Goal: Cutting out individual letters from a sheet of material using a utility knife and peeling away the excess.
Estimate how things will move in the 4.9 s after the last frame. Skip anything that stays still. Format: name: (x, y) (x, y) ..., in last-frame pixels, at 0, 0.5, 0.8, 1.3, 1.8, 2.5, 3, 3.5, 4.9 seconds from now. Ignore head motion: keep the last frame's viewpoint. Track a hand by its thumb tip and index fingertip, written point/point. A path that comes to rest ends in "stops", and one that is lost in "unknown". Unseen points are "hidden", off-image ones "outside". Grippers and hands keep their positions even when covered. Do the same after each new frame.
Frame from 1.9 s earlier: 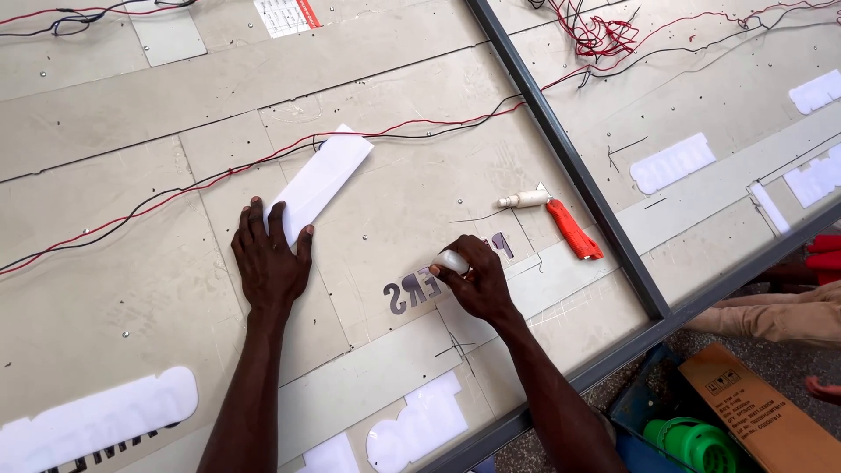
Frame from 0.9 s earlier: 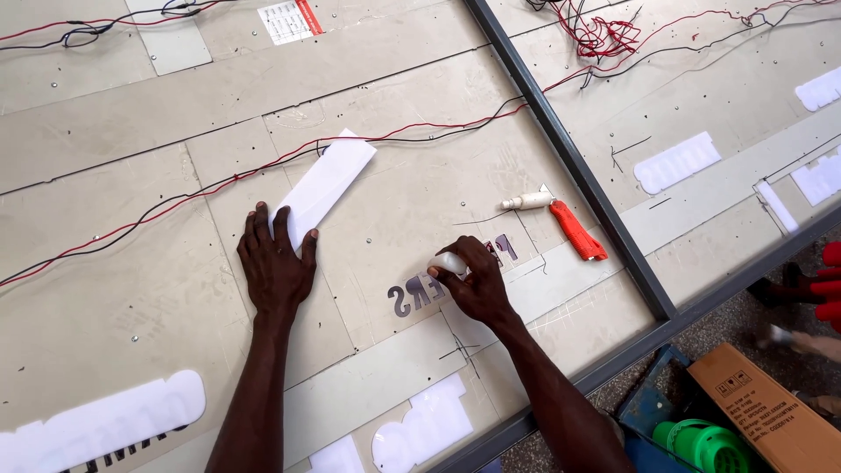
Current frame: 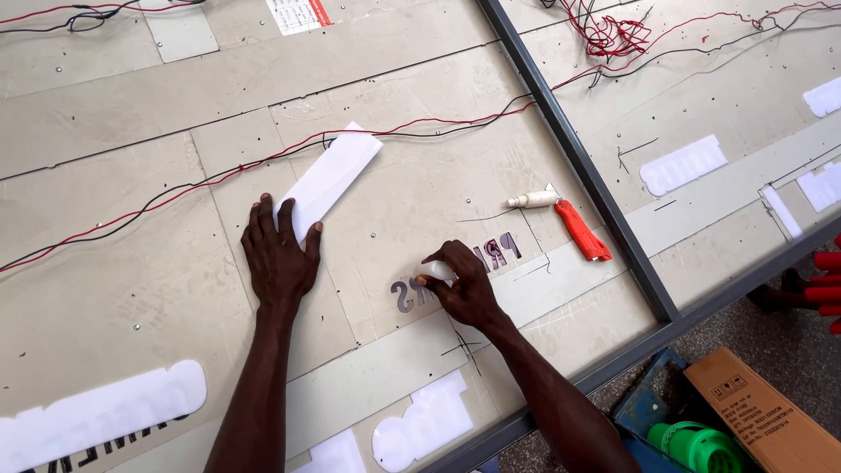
translucent glue bottle with thin nozzle: (438, 272) (425, 278) (425, 279) (429, 279) (426, 288) (434, 284) (440, 277) (438, 276) (444, 267)
right hand: (418, 277)/(425, 267) (407, 285)/(412, 276) (409, 288)/(416, 280) (411, 286)/(419, 279) (406, 297)/(414, 287) (416, 294)/(429, 286) (421, 285)/(433, 279) (420, 284)/(431, 277) (423, 273)/(430, 265)

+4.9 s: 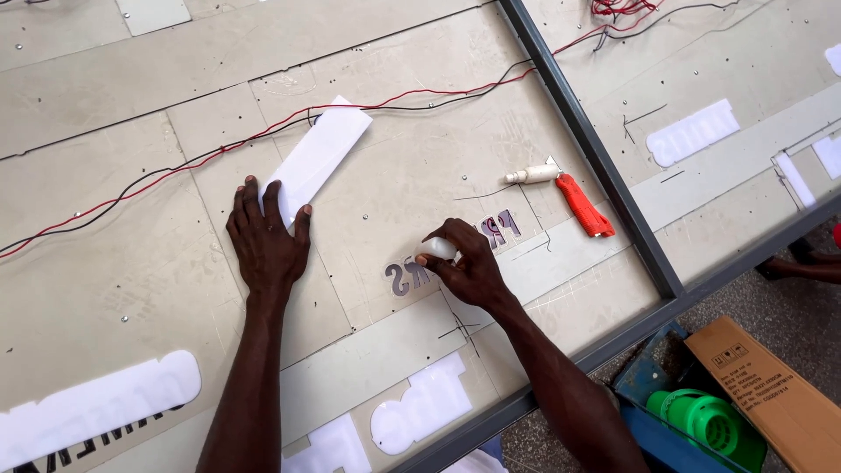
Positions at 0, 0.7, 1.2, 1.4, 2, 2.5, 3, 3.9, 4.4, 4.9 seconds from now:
long white acrylic strip: (311, 162) (312, 162) (312, 162) (312, 162) (315, 162) (321, 169) (322, 165) (350, 188) stops
translucent glue bottle with thin nozzle: (439, 248) (445, 252) (436, 261) (442, 258) (469, 243) (537, 240) (494, 265) (549, 246) (537, 251) (553, 247)
left hand: (309, 206)/(277, 186) (309, 205)/(277, 186) (308, 205)/(276, 186) (309, 205)/(277, 186) (308, 207)/(276, 189) (317, 215)/(283, 191) (315, 210)/(283, 191) (332, 230)/(302, 202) stops
right hand: (417, 256)/(425, 247) (424, 260)/(437, 253) (417, 272)/(428, 263) (424, 266)/(435, 259) (447, 252)/(458, 246) (519, 238)/(526, 238) (477, 266)/(488, 264) (530, 241)/(537, 244) (517, 248)/(528, 249) (533, 243)/(543, 244)

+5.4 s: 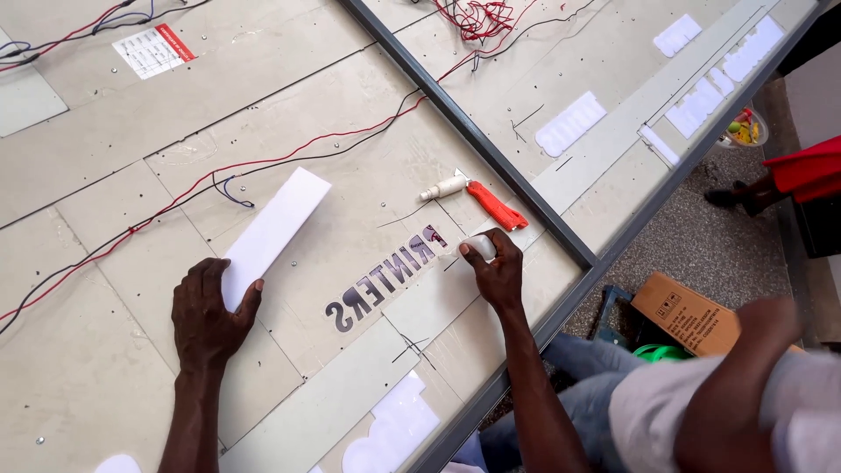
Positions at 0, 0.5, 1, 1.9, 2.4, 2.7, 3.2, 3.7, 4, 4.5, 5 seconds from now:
long white acrylic strip: (271, 238) (270, 236) (268, 234) (268, 231) (269, 230) (266, 232) (359, 282) (387, 276) (385, 263) (377, 264) (380, 268)
translucent glue bottle with thin nozzle: (480, 247) (484, 245) (496, 237) (455, 229) (465, 209) (389, 192) (374, 195) stops
left hand: (259, 280)/(225, 262) (258, 279)/(224, 261) (256, 278)/(219, 258) (258, 274)/(222, 256) (258, 274)/(223, 255) (260, 276)/(221, 259) (338, 339)/(299, 313) (329, 337)/(304, 322) (319, 321)/(310, 314) (327, 326)/(309, 311) (334, 332)/(318, 317)
right hand: (464, 245)/(473, 244) (467, 242)/(478, 242) (482, 230)/(492, 231) (438, 230)/(452, 224) (458, 213)/(468, 202) (374, 204)/(383, 176) (424, 222)/(410, 210) (458, 238)/(454, 219) (451, 229)/(450, 212) (443, 235)/(436, 216) (449, 235)/(434, 222)

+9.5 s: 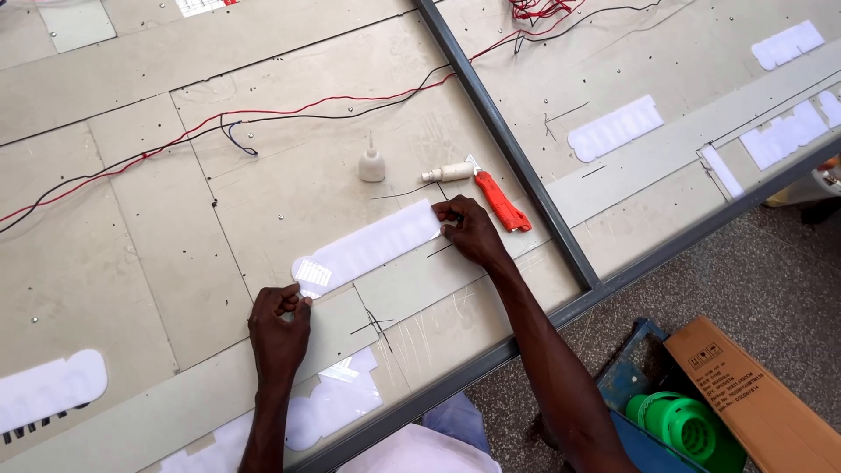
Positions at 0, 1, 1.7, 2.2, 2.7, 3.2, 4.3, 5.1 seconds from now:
small white spray bottle: (449, 172) (449, 172) (449, 172) (449, 172) (449, 172) (449, 172) (475, 253) (473, 250)
left hand: (305, 302)/(298, 288) (306, 302)/(300, 290) (304, 301)/(293, 274) (306, 299)/(298, 276) (325, 277)/(319, 257) (333, 278)/(367, 253) (347, 274)/(368, 251) (352, 267)/(370, 247)
right hand: (443, 231)/(434, 211) (444, 231)/(435, 211) (444, 232)/(435, 212) (445, 231)/(432, 217) (444, 233)/(430, 220) (442, 231)/(427, 217) (495, 220)/(459, 249) (461, 230)/(468, 247)

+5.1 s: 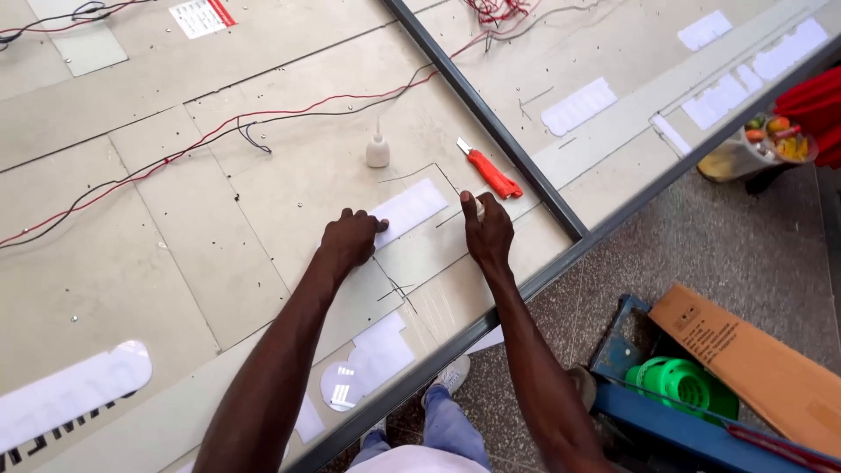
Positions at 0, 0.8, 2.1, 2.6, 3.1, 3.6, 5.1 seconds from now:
long white acrylic strip: (389, 219) (387, 218) (374, 229) stops
small white spray bottle: (478, 208) (380, 278) hidden hidden (410, 189) (437, 209) (403, 222)
left hand: (367, 245)/(381, 226) (369, 237)/(381, 223) (407, 245)/(405, 217) (418, 248)/(401, 222) (409, 244)/(401, 223) (381, 254)/(392, 229) (347, 271)/(354, 257)
right hand: (466, 189)/(472, 210) (362, 269)/(377, 281) (393, 160)/(409, 171) (302, 187)/(330, 206) (391, 177)/(396, 192) (418, 213)/(425, 205) (412, 237)/(407, 222)

